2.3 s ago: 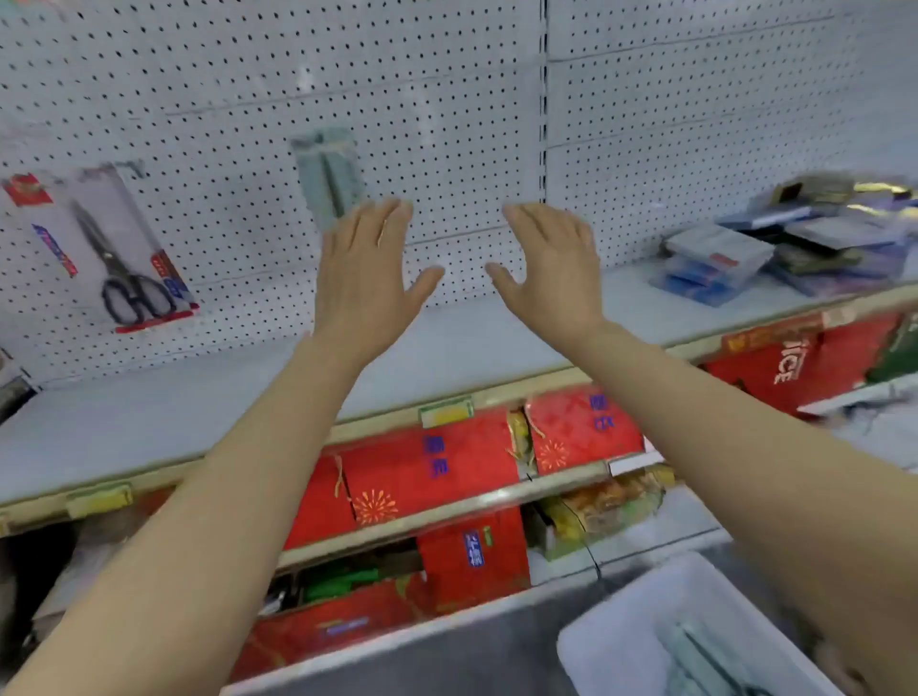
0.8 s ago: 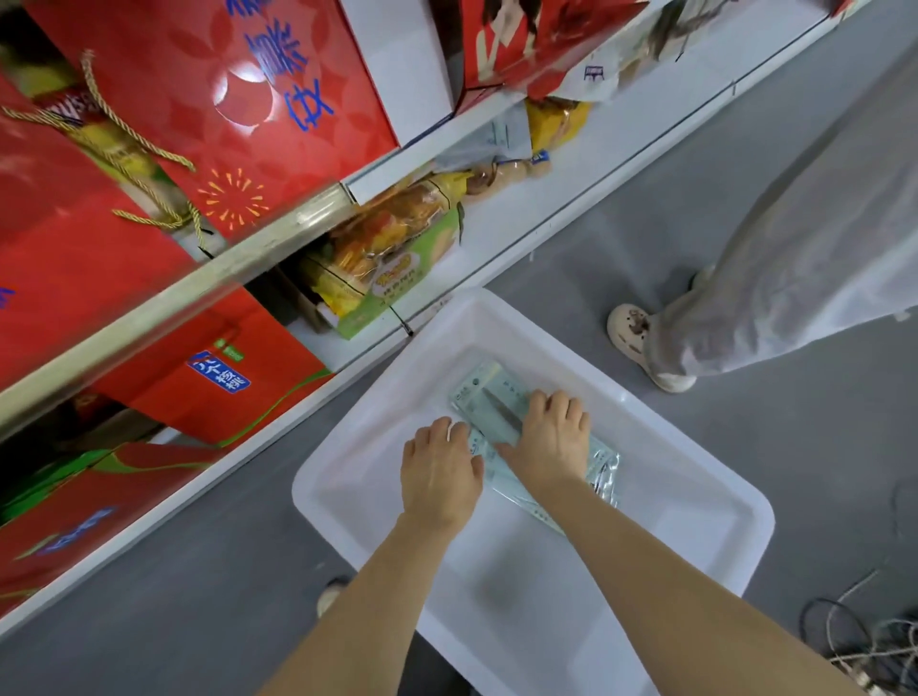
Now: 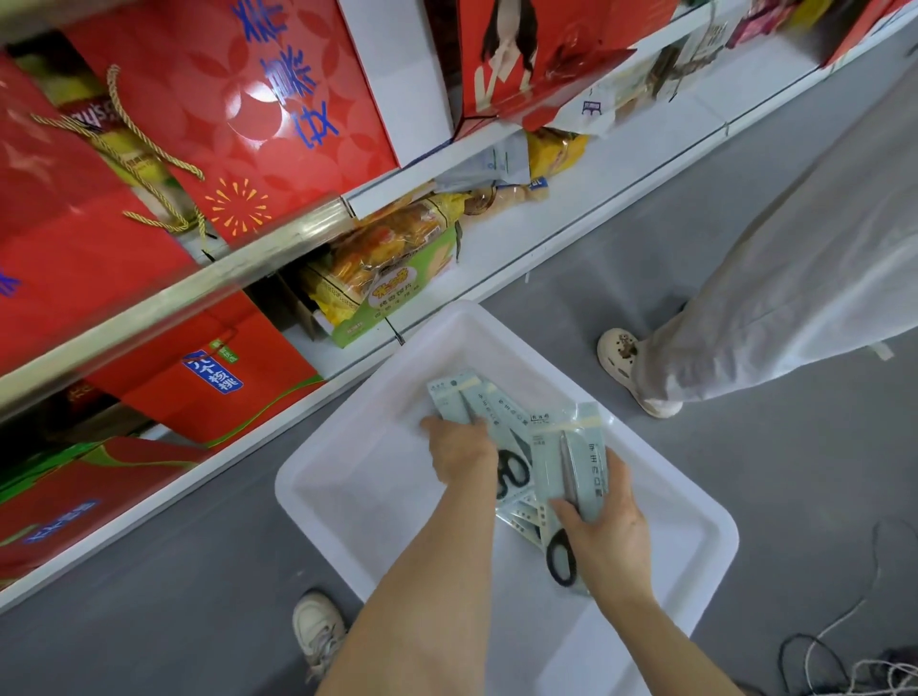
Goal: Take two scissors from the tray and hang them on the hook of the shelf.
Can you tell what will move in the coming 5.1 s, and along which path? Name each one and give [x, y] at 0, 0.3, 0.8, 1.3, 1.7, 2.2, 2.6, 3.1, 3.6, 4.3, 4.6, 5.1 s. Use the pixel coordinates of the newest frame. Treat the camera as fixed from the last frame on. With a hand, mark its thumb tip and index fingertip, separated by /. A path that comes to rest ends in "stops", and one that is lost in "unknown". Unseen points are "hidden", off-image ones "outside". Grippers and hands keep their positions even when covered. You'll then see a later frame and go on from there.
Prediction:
scissors in pale green pack: [482, 435] [441, 408] outside hidden hidden hidden hidden hidden hidden hidden hidden hidden
scissors in pale green pack: [571, 492] [532, 450] outside hidden hidden hidden hidden hidden hidden hidden hidden hidden
left hand: [477, 415]/[451, 425] [434, 391]/[432, 389] unknown
right hand: [560, 501]/[592, 453] [512, 459]/[562, 381] unknown

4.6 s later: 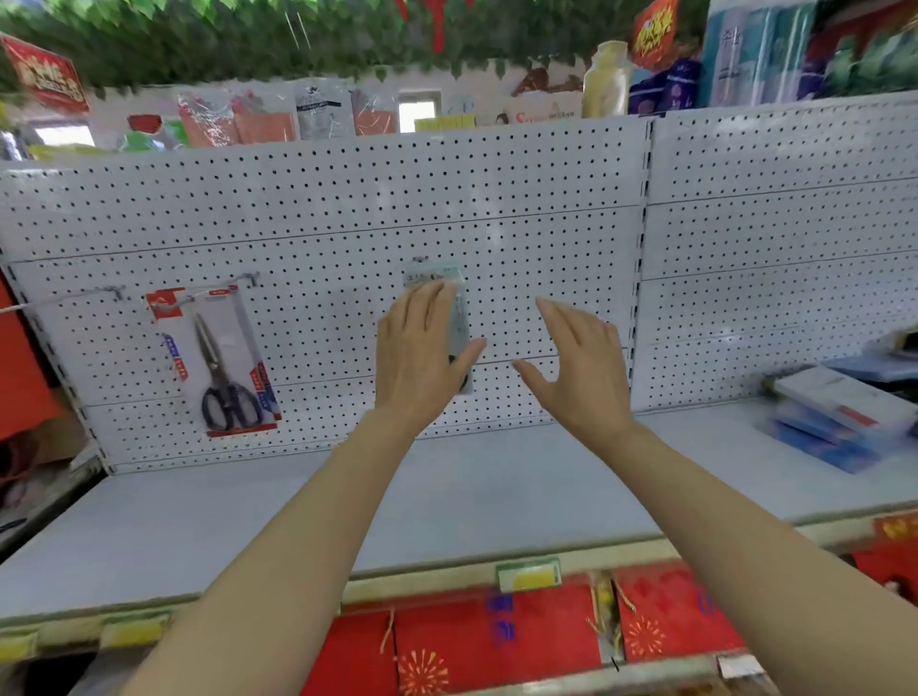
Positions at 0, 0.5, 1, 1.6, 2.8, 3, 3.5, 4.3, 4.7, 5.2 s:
scissors in pale green pack: hidden hidden hidden outside outside outside [637, 661] [440, 351] [441, 338] [422, 329]
scissors in pale green pack: hidden outside outside outside outside outside [730, 654] [506, 356] [506, 340] [476, 346]
left hand: [482, 335]/[448, 286] [769, 642]/[714, 557] outside outside outside outside [612, 625]/[577, 574] [426, 326]/[400, 282] [420, 320]/[396, 281] [406, 315]/[389, 283]
right hand: [514, 357]/[543, 301] [833, 629]/[856, 546] outside outside outside outside outside/[782, 611] [506, 367]/[542, 306] [508, 346]/[538, 290] [482, 351]/[507, 295]

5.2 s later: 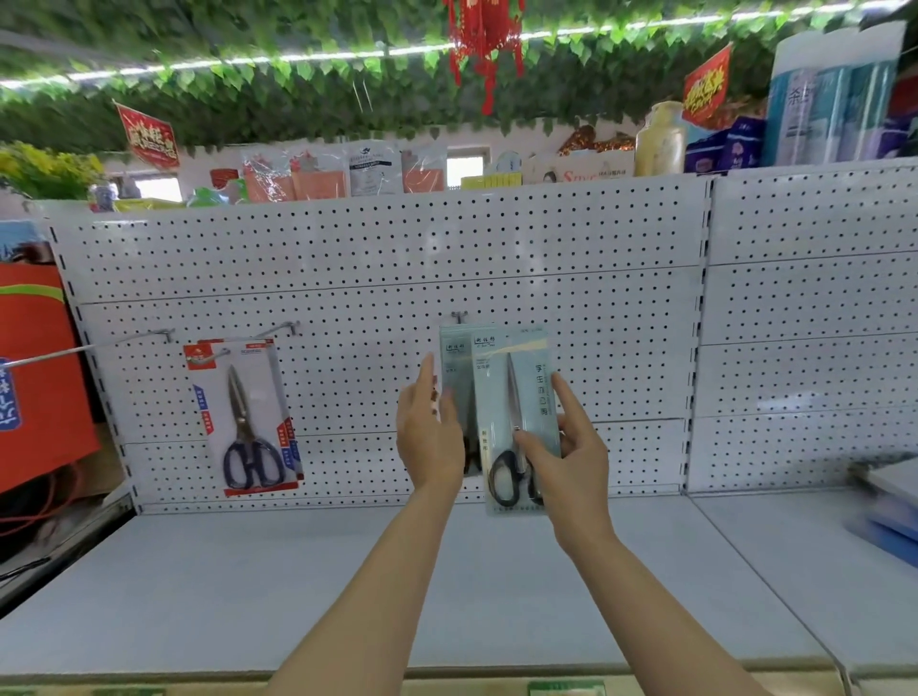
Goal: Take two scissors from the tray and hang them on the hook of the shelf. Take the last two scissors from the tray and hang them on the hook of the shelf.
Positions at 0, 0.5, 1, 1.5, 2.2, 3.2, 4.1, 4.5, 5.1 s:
scissors in pale green pack: [516, 423] [487, 418] [481, 410] stops
left hand: [441, 385]/[425, 349] [489, 361]/[469, 315] [482, 371]/[465, 326] [490, 413]/[439, 346] outside outside outside outside outside
right hand: [523, 434]/[554, 372] [486, 430]/[517, 375] [486, 424]/[511, 379] [545, 452]/[568, 408] outside outside outside outside outside

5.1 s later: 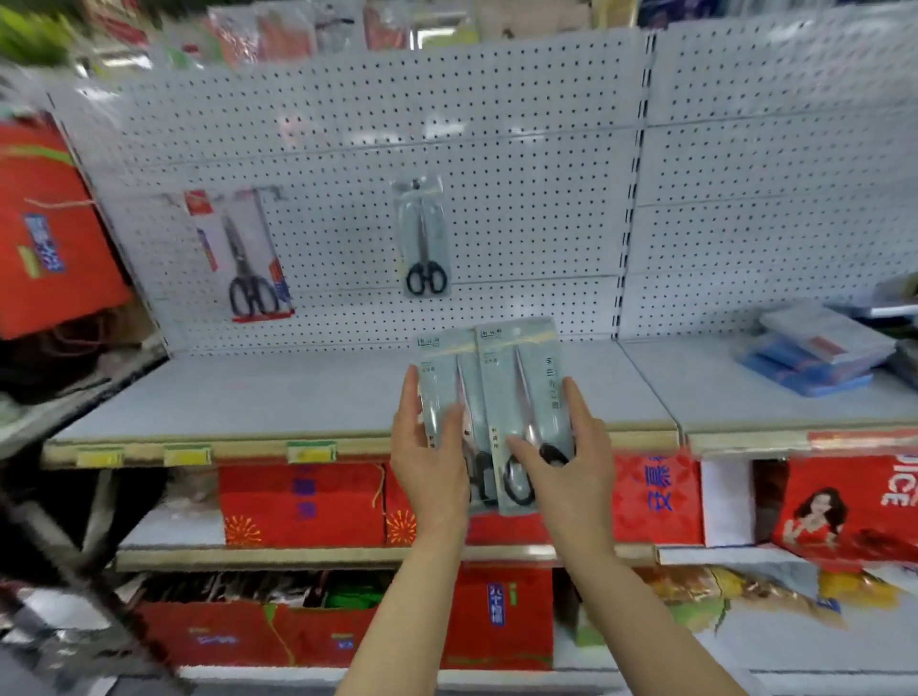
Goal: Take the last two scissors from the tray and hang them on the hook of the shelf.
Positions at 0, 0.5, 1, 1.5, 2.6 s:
scissors in pale green pack: [456, 418] [396, 277] [422, 247] [423, 249] hidden
scissors in pale green pack: [526, 415] [463, 284] [475, 259] [475, 259] [428, 250]
left hand: [457, 403]/[413, 368] [395, 259]/[357, 213] [415, 231]/[387, 199] [416, 237]/[390, 208] [429, 219]/[415, 186]
right hand: [512, 433]/[568, 372] [462, 291]/[505, 244] [474, 266]/[513, 227] [474, 267]/[506, 228] [424, 257]/[454, 226]

